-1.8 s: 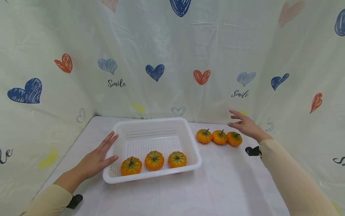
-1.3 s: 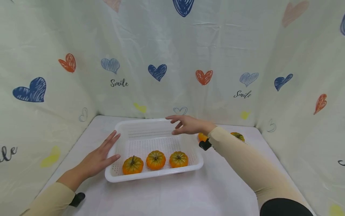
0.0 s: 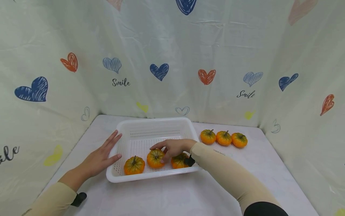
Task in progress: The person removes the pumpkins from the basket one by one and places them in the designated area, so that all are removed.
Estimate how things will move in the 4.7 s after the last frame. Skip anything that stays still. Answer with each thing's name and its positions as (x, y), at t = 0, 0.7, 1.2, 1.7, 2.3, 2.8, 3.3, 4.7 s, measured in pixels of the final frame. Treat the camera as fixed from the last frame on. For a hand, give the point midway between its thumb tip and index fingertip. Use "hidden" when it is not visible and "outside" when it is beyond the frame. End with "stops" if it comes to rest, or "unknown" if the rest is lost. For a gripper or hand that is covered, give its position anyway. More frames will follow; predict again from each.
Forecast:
small orange pumpkin: (156, 159) (156, 158) (156, 154) (162, 143) (182, 128) (210, 131) (216, 144) (212, 152)
right hand: (153, 158) (153, 159) (154, 154) (159, 144) (181, 128) (210, 131) (216, 145) (212, 152)

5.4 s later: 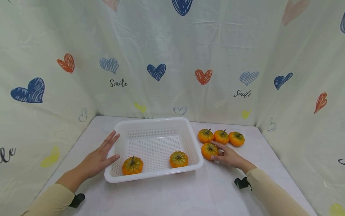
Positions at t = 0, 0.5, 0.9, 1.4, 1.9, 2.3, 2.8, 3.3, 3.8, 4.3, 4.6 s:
small orange pumpkin: (178, 160) (178, 160) (178, 160) (178, 160) (178, 160) (178, 160) (178, 160) (178, 160) (166, 159) (156, 156) (157, 156)
right hand: (210, 151) (210, 151) (210, 151) (214, 150) (213, 133) (179, 131) (168, 146) (166, 153) (156, 153) (150, 148) (153, 150)

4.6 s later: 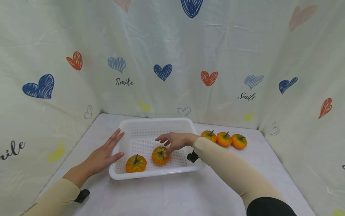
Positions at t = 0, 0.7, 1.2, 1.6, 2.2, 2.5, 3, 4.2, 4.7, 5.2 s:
small orange pumpkin: (161, 155) (160, 156) (159, 155) (159, 155) (159, 155) (159, 155) (159, 155) (160, 150) (166, 140) (177, 131)
right hand: (157, 149) (157, 155) (157, 155) (156, 156) (156, 156) (156, 156) (156, 156) (157, 151) (164, 141) (175, 132)

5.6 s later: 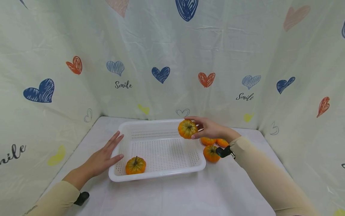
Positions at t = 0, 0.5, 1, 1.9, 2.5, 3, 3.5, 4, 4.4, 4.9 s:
small orange pumpkin: (188, 129) (205, 130) (221, 136) (231, 151) (230, 155) stops
right hand: (186, 129) (204, 130) (220, 136) (231, 150) (229, 155) stops

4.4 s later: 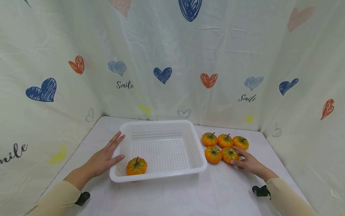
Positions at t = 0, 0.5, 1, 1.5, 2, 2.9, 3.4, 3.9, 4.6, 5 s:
right hand: (231, 156) (231, 156) (231, 156) (231, 156) (231, 156) (231, 156) (235, 157) (233, 139) (178, 125) (156, 136)

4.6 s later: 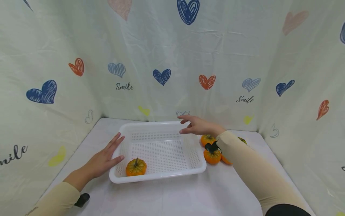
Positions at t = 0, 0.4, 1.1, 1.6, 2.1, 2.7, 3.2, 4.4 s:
small orange pumpkin: (136, 167) (136, 167) (136, 167) (136, 167) (136, 167) (136, 167) (136, 168) (141, 160)
right hand: (177, 126) (155, 137) (143, 153) (137, 160) (137, 163) (134, 166) (133, 168) (138, 161)

